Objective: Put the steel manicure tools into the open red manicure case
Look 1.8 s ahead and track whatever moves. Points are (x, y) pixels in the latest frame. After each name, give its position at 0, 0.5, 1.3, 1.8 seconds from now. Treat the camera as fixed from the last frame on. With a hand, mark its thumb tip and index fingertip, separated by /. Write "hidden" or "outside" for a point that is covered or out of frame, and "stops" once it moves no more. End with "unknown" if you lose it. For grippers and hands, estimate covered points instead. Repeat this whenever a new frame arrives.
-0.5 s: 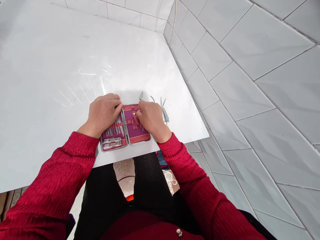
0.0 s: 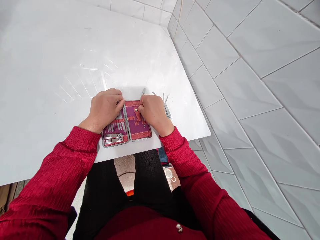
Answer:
steel nail clipper: (167, 112) (167, 112) (169, 108) (166, 96)
right hand: (143, 105)/(141, 108) (142, 109)/(141, 112) (170, 108)/(168, 106) (163, 98)/(166, 101)

